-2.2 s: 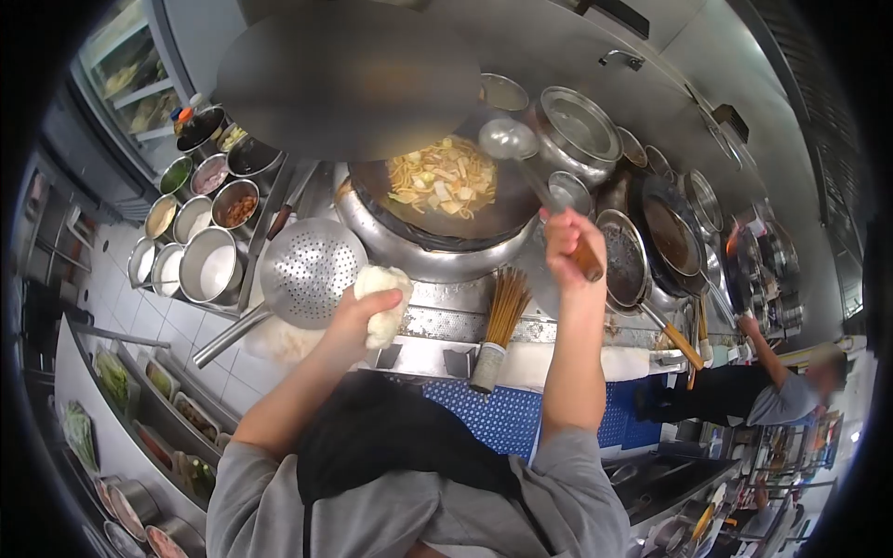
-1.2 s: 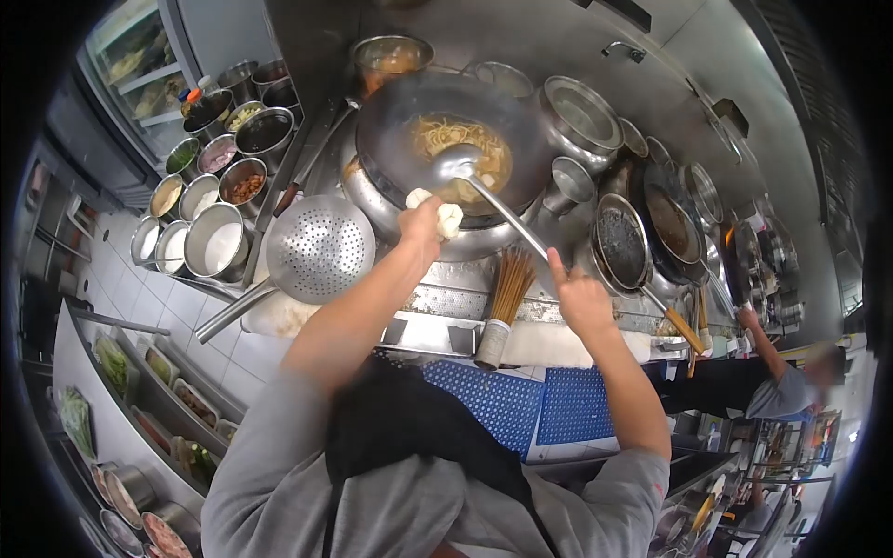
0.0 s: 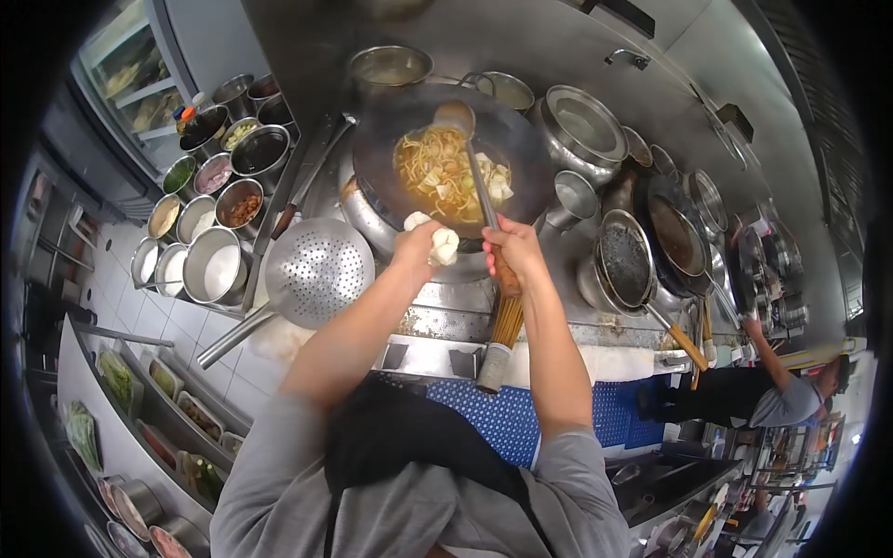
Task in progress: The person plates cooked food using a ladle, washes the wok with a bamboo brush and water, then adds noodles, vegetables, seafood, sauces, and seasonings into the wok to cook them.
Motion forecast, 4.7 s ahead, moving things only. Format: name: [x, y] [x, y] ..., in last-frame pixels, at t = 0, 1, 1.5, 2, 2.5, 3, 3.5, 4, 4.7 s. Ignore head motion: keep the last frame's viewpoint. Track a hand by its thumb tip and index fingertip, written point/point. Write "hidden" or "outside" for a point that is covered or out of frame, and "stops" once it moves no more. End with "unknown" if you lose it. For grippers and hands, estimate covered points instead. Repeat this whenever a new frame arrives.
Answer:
long steel ladle with wooden handle: [483, 193] [499, 228] [534, 236] [510, 201] [494, 234] [515, 239] [524, 230] [503, 210] [504, 232]
crumpled white cloth: [437, 240] [436, 236] [437, 237] [469, 260] [477, 243] [472, 244] [473, 244] [463, 246] [429, 354]
left hand: [441, 224]/[441, 225] [437, 218]/[436, 217] [439, 222]/[436, 220] [475, 270]/[471, 234] [468, 261]/[463, 233] [465, 262]/[457, 237] [469, 261]/[463, 234] [463, 258]/[460, 234] [427, 372]/[427, 335]
right hand: [484, 230]/[481, 219] [512, 286]/[522, 255] [533, 302]/[548, 273] [502, 235]/[508, 220] [527, 295]/[529, 263] [531, 308]/[543, 273] [516, 283]/[534, 262] [506, 256]/[517, 236] [510, 289]/[519, 260]

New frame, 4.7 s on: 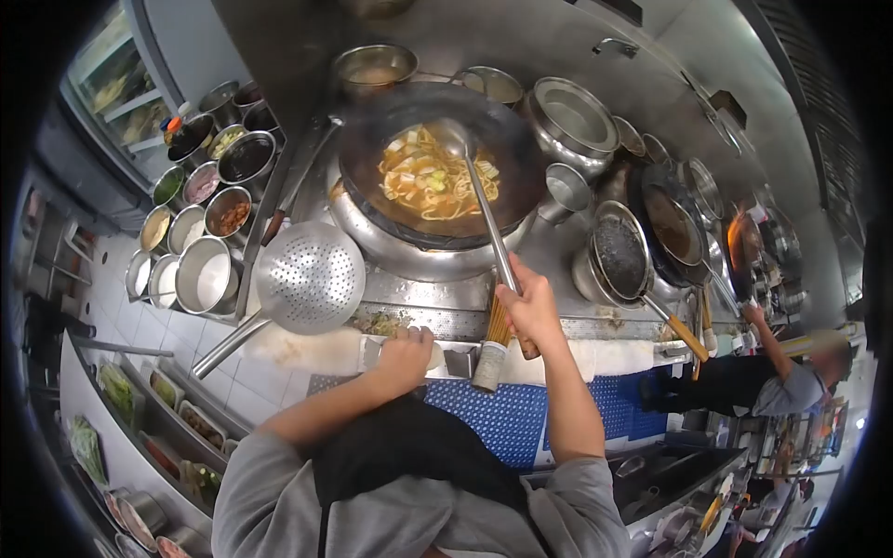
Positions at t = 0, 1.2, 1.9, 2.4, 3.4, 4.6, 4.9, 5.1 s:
long steel ladle with wooden handle: [493, 229] [597, 155] [472, 204] [230, 233] [202, 233] [445, 221] [478, 237] [481, 240]
left hand: [422, 373]/[420, 336] [291, 478]/[288, 470] [260, 400]/[256, 396] [221, 370]/[220, 367] [219, 383]/[219, 379] [250, 427]/[247, 419] [171, 380]/[174, 377] [140, 322]/[137, 319]
right hand: [501, 288]/[509, 257] [621, 170]/[603, 164] [451, 297]/[476, 260] [235, 301]/[246, 265] [207, 294]/[216, 269] [460, 282]/[461, 257] [486, 299]/[494, 266] [481, 313]/[489, 294]

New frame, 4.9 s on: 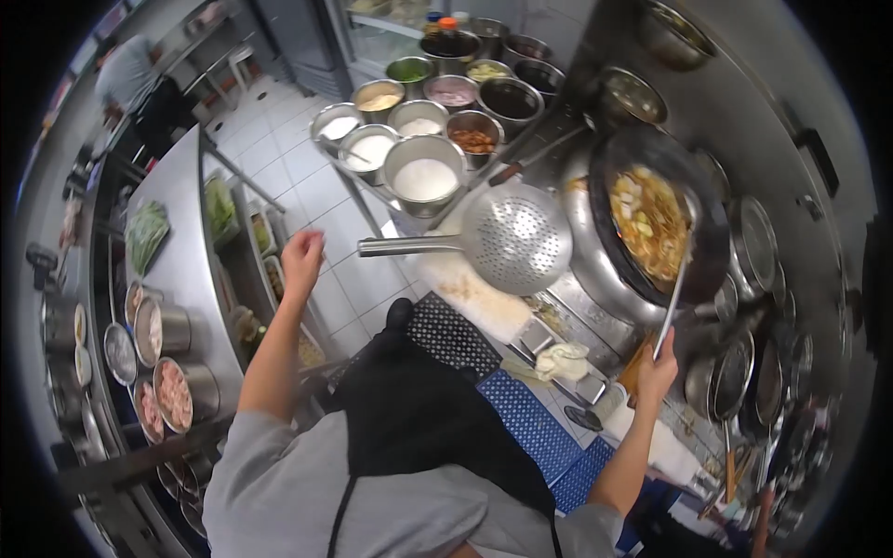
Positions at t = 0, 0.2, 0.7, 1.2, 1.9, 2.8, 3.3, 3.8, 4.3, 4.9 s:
long steel ladle with wooden handle: [674, 300] [669, 302] [645, 267] [550, 169] [476, 145] [474, 146] [486, 139] [488, 149] [439, 137] [453, 126]
small metal seasoning spoon: [352, 155] [352, 155] [353, 134] [367, 139] [356, 118] [420, 112] [411, 113] [400, 110] [347, 66] [368, 95]
left hand: [319, 236]/[322, 235] [322, 165]/[317, 160] [348, 128]/[349, 125] [351, 127]/[352, 124] [332, 97]/[336, 103] [414, 105]/[416, 102] [401, 100]/[401, 101] [384, 89]/[388, 93] [335, 56]/[336, 55] [357, 84]/[358, 84]
right hand: [651, 350]/[670, 329] [634, 358]/[648, 347] [573, 325]/[580, 324] [490, 258]/[506, 254] [458, 198]/[477, 193] [447, 199]/[465, 199] [452, 194]/[477, 200] [462, 203]/[482, 204] [428, 180]/[441, 183] [435, 175]/[453, 179]

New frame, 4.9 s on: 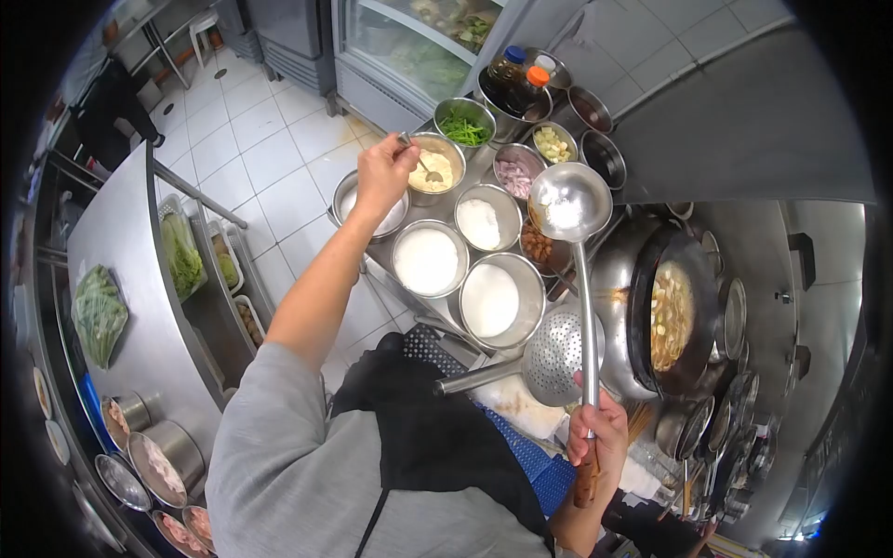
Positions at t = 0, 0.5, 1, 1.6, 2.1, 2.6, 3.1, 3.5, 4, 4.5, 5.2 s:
long steel ladle with wooden handle: [587, 314] [593, 314] [556, 328] [582, 338] [575, 362] [690, 402] [690, 396] [698, 378] [687, 386] stops
small metal seasoning spoon: [421, 162] [401, 164] [454, 164] [421, 262] [532, 240] [439, 302] [446, 305] stops
dark sauce bottle with orange cap: [527, 91] [527, 91] [527, 91] [527, 91] [527, 91] [527, 91] [527, 91] [527, 91] [527, 91] [537, 89] [611, 129]
left hand: [413, 148]/[412, 147] [377, 134]/[376, 142] [428, 145]/[425, 139] [410, 229]/[410, 230] [491, 209]/[491, 197] [387, 261]/[382, 257] [351, 344]/[340, 337] [334, 397]/[320, 387] [517, 108]/[508, 86] [544, 111]/[517, 85] [636, 138]/[623, 99]
right hand: [588, 407]/[579, 378] [595, 405]/[584, 376] [573, 399]/[552, 371] [591, 415]/[576, 385] [598, 449]/[579, 419] [669, 445]/[680, 423] [673, 411]/[674, 404] [680, 398]/[681, 390] [670, 430]/[671, 419] [678, 406]/[676, 407] [670, 418]/[669, 407]

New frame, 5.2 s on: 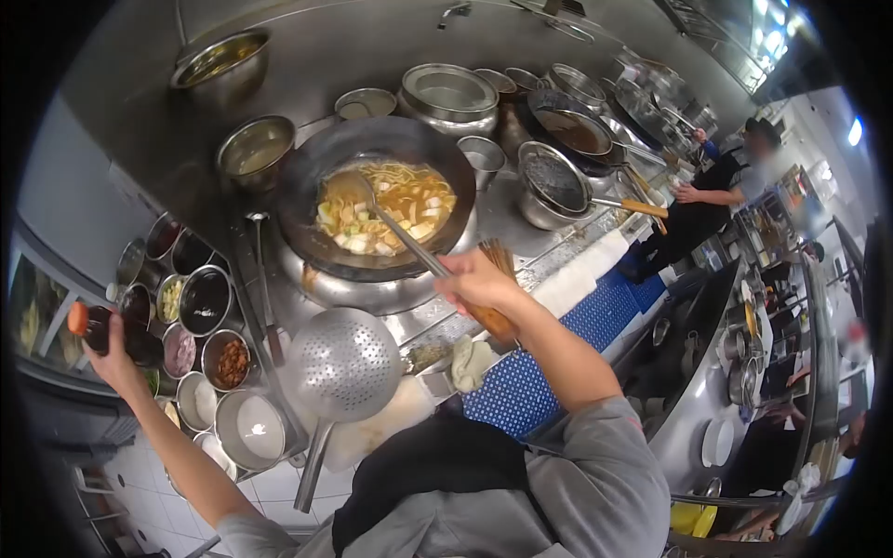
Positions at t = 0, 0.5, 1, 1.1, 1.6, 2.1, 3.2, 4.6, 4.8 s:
long steel ladle with wooden handle: [412, 244] [426, 221] [461, 232] [451, 225] [403, 247] [382, 233] [416, 205] [429, 249] [462, 235]
dark sauce bottle with orange cap: [112, 332] [297, 228] [314, 215] [295, 220] [103, 308] [128, 315] stops
left hand: [112, 314]/[96, 308] [318, 252]/[290, 221] [327, 234]/[309, 205] [310, 239]/[282, 212] [117, 303]/[91, 301] [136, 311]/[118, 312] [442, 266]/[434, 263] [444, 337]/[435, 320] [407, 388]/[404, 379]
right hand: [436, 285]/[428, 275] [447, 252]/[438, 244] [489, 266]/[480, 261] [473, 257]/[468, 254] [447, 296]/[434, 279] [406, 276]/[402, 270] [442, 231]/[441, 233] [456, 279]/[448, 275] [496, 278]/[487, 245]

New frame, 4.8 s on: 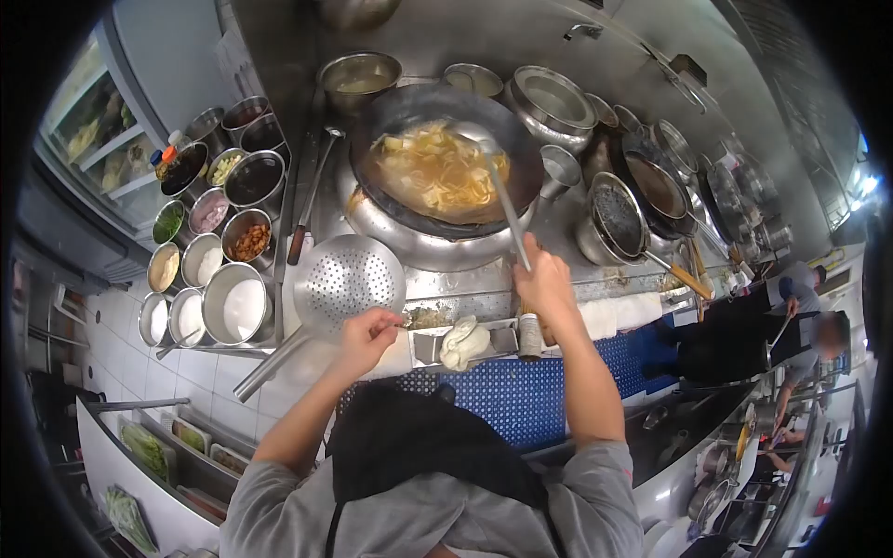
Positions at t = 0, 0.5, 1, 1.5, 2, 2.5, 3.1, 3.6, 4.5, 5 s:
long steel ladle with wooden handle: [511, 216] [533, 231] [567, 321] [558, 332] [558, 332] [558, 332] [558, 332] [558, 332] [573, 319] [495, 279]
white bowl: [665, 546] [665, 546] [665, 546] [665, 546] [669, 547] [650, 541] [637, 530] [637, 530] hidden hidden
white plate: [650, 543] [650, 543] [650, 543] [650, 543] [653, 542] [633, 533] [622, 526] [622, 526] hidden hidden
left hand: [395, 332]/[396, 322] [444, 284]/[451, 258] [481, 412]/[497, 405] [474, 411]/[477, 405] [460, 390]/[460, 384] [421, 379]/[422, 373] [389, 389]/[393, 382] [324, 408]/[328, 403] [362, 437]/[360, 434] [310, 431]/[308, 421]
right hand: [524, 266]/[529, 234] [528, 299]/[541, 277] [551, 377]/[566, 352] [649, 471]/[646, 467] [642, 539]/[641, 539] [619, 531]/[619, 528] [587, 484]/[576, 482] [506, 455]/[492, 462] [551, 380]/[553, 382] [470, 364]/[474, 364]

